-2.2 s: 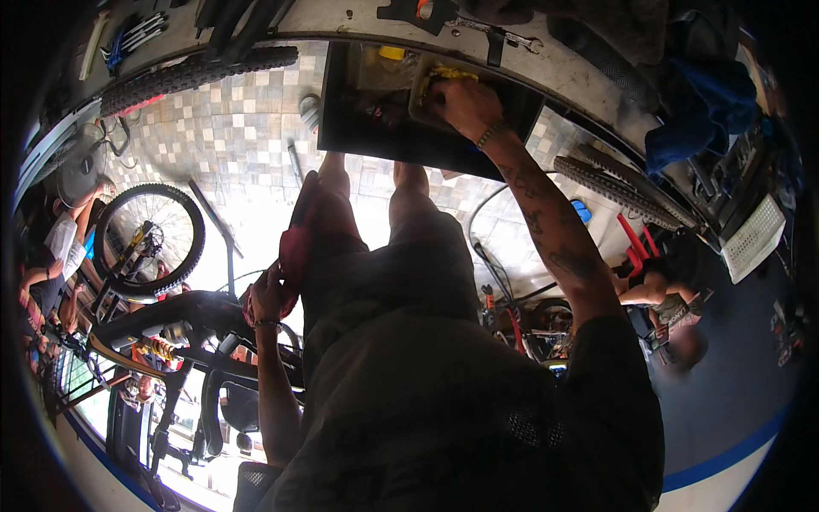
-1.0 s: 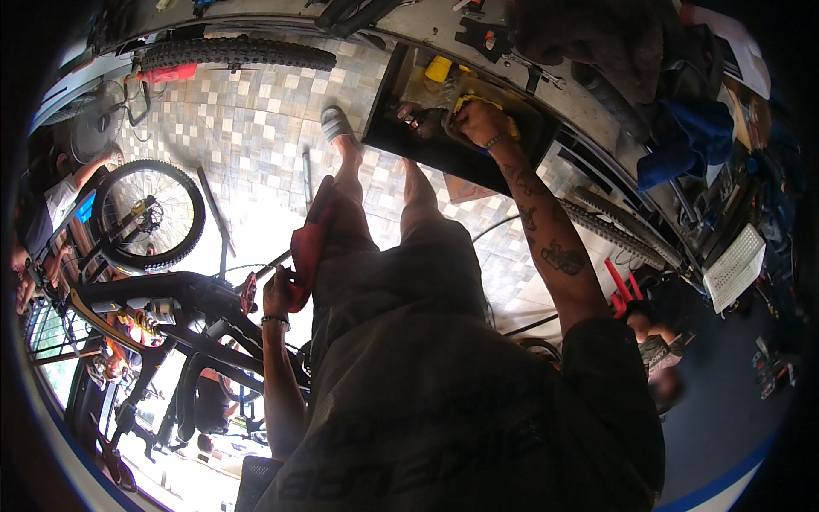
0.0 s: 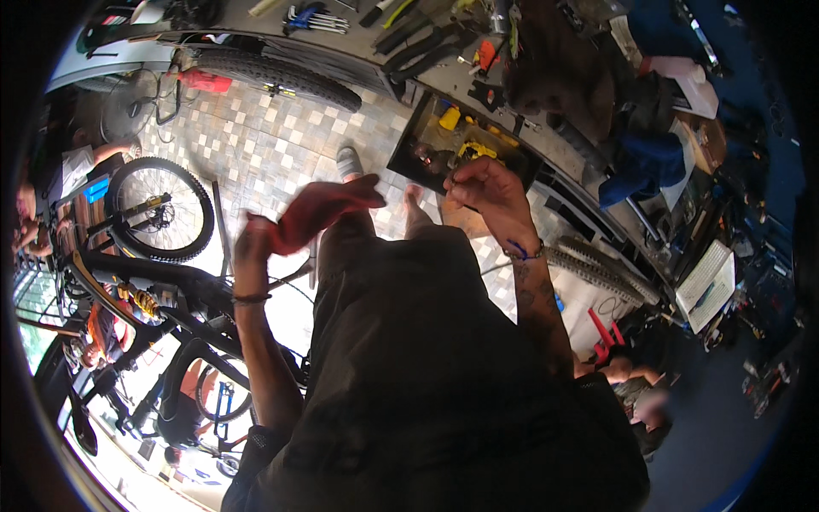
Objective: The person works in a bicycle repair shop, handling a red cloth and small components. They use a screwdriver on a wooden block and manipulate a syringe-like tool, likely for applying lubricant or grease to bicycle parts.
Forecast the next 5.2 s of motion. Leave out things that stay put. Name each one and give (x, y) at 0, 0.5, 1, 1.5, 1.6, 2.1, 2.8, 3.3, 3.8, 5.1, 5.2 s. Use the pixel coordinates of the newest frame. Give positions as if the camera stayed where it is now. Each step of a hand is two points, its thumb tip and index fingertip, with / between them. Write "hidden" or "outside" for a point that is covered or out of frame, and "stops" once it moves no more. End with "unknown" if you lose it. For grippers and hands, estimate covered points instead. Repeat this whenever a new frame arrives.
red cloth: (314, 211) (337, 226) (397, 223) (435, 202) (449, 204) (451, 182) (447, 183) (447, 183) (455, 186) (412, 182) (405, 176)
small brass fitting: (450, 184) (450, 186) (416, 201) (456, 197) (474, 196) (498, 204) (496, 192) (491, 190) (494, 191) (496, 185) (500, 177)
left hand: (259, 224)/(269, 229) (270, 197)/(293, 207) (404, 205)/(405, 208) (446, 194)/(448, 191) (466, 193)/(465, 190) (469, 152)/(461, 154) (467, 147)/(455, 150) (470, 149)/(448, 149) (479, 151)/(468, 154) (380, 158)/(408, 144) (361, 160)/(394, 145)
right hand: (456, 192)/(458, 178) (449, 200)/(457, 174) (421, 205)/(424, 180) (455, 203)/(470, 186) (474, 203)/(489, 189) (497, 209)/(508, 204) (493, 200)/(501, 192) (489, 197)/(495, 188) (500, 194)/(499, 186) (504, 193)/(504, 177) (506, 178)/(503, 172)

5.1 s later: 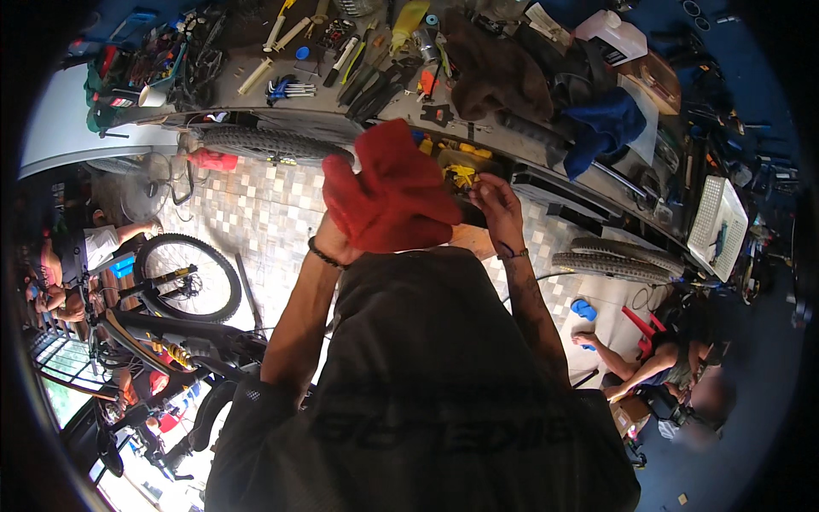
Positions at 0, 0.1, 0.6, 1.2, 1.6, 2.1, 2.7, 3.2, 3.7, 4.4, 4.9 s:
red cloth: (389, 195) (381, 191) (379, 212) (374, 207) (370, 204) (375, 207) (371, 209) (366, 207) (369, 202) (360, 201) (362, 199)
small brass fitting: (471, 187) (479, 183) hidden hidden hidden hidden (393, 198) (393, 196) (396, 196) (389, 198) (387, 200)
left hand: (356, 178)/(381, 166) (342, 182)/(370, 169) (348, 193)/(372, 173) (323, 192)/(347, 172) (362, 198)/(377, 182) (361, 193)/(381, 184) (370, 201)/(378, 189) (367, 195)/(380, 184) (365, 196)/(378, 180) (368, 200)/(369, 179) (355, 207)/(360, 174)
right hand: (479, 191)/(477, 178) (484, 182)/(480, 178) (416, 193)/(413, 191) (424, 202)/(425, 194) (400, 214)/(406, 190) (395, 204)/(396, 185) (395, 205)/(397, 194) (395, 202)/(395, 194) (402, 197)/(399, 180) (392, 202)/(396, 187) (408, 204)/(400, 183)

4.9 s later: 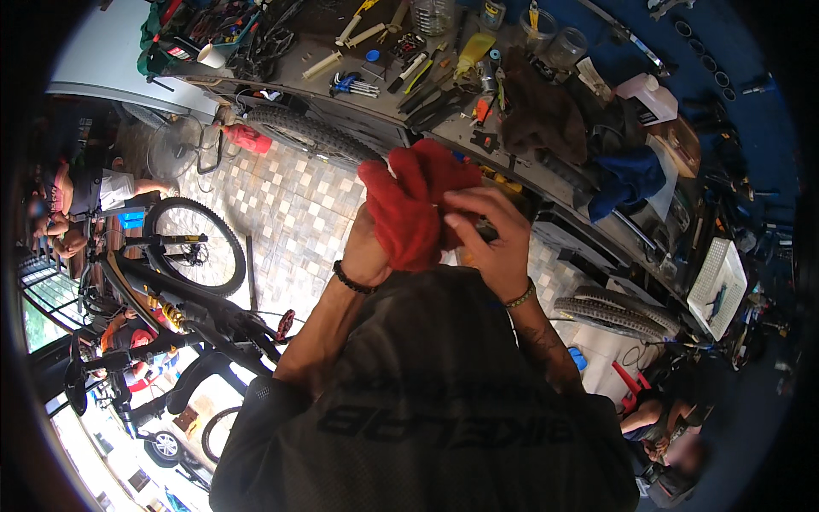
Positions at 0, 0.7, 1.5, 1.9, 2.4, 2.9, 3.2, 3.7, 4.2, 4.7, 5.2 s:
red cloth: (412, 202) (414, 207) (437, 210) (435, 218) (437, 224) (433, 234) (427, 209) (422, 211) (433, 212) (433, 225) (434, 238)
small brass fitting: (439, 206) (499, 205) (434, 231) (448, 214) (467, 191) (459, 194) (464, 195) (470, 198) (471, 201) (470, 197) (465, 190)
left hand: (406, 207)/(412, 181) (425, 216)/(421, 183) (414, 182)/(424, 184) (440, 193)/(443, 190) (435, 181)/(447, 191) (448, 195)/(449, 197) (447, 204)/(445, 191) (449, 197)/(447, 187) (457, 208)/(454, 196) (457, 208)/(463, 186) (453, 196)/(451, 187)
right hand: (456, 213)/(455, 193) (493, 210)/(487, 202) (443, 235)/(444, 222) (489, 191)/(483, 199) (477, 189)/(472, 197) (464, 199)/(469, 188) (468, 203)/(470, 191) (472, 207)/(472, 184) (474, 209)/(480, 196) (478, 207)/(480, 194) (473, 193)/(470, 184)

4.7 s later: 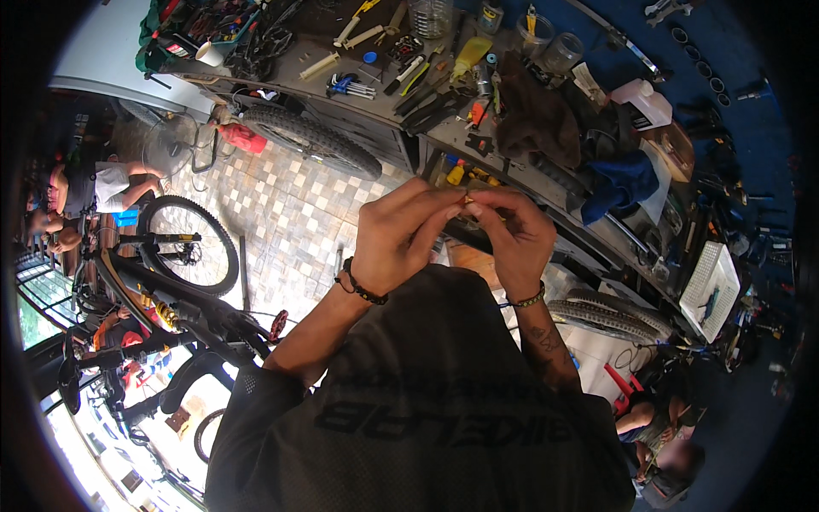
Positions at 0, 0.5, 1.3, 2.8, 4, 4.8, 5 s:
red cloth: (429, 226) (429, 239) (422, 226) (352, 228) (229, 115) (349, 162) (372, 204)
small brass fitting: (466, 200) (461, 193) (457, 181) (377, 155) hidden hidden hidden
left hand: (452, 210)/(459, 188) (449, 198)/(448, 189) (447, 186)/(444, 180) (369, 162)/(370, 173) (236, 90)/(242, 93) (317, 79)/(336, 82) (353, 140)/(370, 156)
right hand: (473, 209)/(476, 196) (468, 196)/(466, 186) (464, 182)/(463, 180) (383, 141)/(394, 170) (254, 131)/(262, 125) (353, 205)/(367, 189) (416, 239)/(422, 237)

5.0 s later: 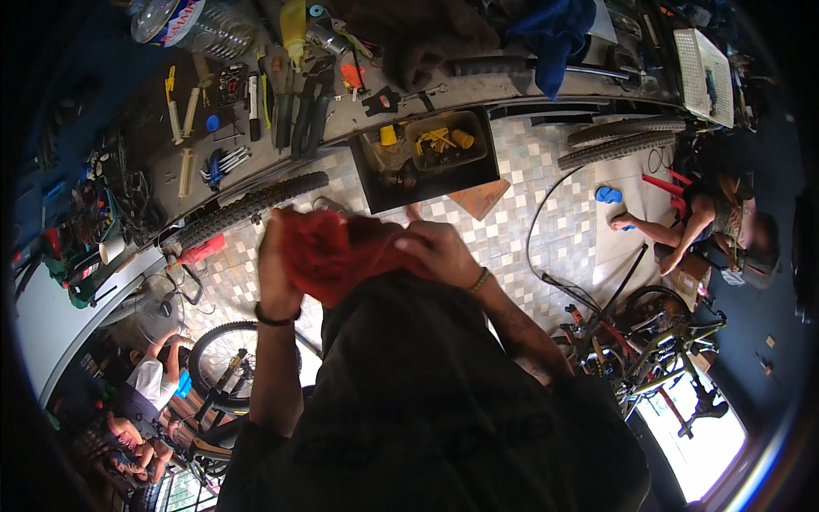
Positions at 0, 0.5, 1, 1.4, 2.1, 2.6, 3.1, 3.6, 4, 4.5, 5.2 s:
red cloth: (335, 251) (310, 251) (350, 265) (382, 219) (367, 213) (366, 206) (361, 230) (355, 231) (356, 237) stops
left hand: (267, 216)/(294, 211) (291, 249)/(321, 243) (318, 276)/(343, 258) (383, 234)/(387, 217) (357, 221)/(367, 208) (371, 226)/(369, 210) (339, 240)/(348, 231) (338, 242)/(348, 233) (335, 246)/(345, 237) (339, 247)/(349, 239) (348, 249)/(353, 241)
right hand: (400, 245)/(404, 233) (454, 142)/(456, 141) (450, 149)/(459, 146) (395, 246)/(395, 238) (395, 235)/(395, 240) (410, 227)/(414, 229) (452, 138)/(456, 138) (454, 130)/(460, 133) (455, 133)/(460, 133) (463, 125)/(467, 124) (453, 147)/(462, 139)

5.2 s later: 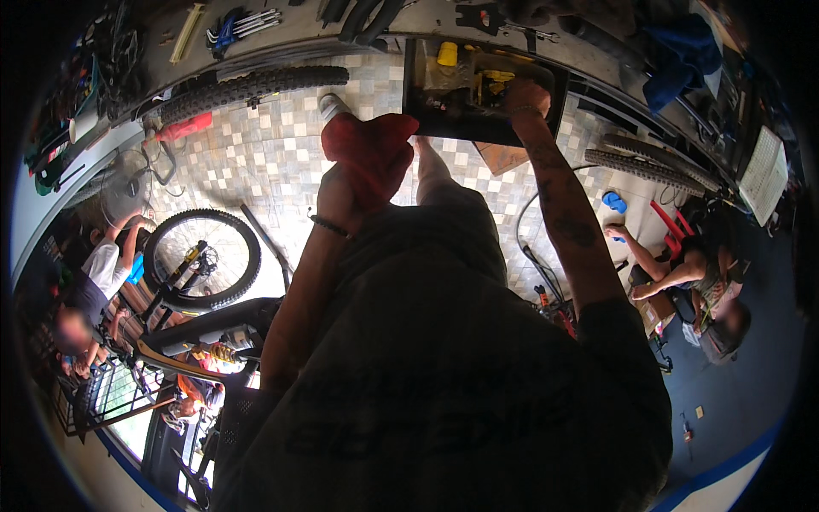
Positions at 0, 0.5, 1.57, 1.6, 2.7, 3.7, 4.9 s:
red cloth: (369, 154) (378, 155) (412, 123) (414, 126) (405, 128) (353, 121) (301, 106)
left hand: (360, 163)/(368, 155) (379, 151)/(399, 143) (409, 147)/(412, 128) (407, 142)/(411, 122) (401, 146)/(415, 127) (323, 110)/(321, 69) (289, 124)/(291, 96)
right hand: (506, 94)/(518, 90) (494, 115)/(500, 112) (449, 155)/(456, 147) (446, 154)/(454, 136) (438, 171)/(445, 153) (481, 124)/(486, 113) (335, 115)/(333, 147)

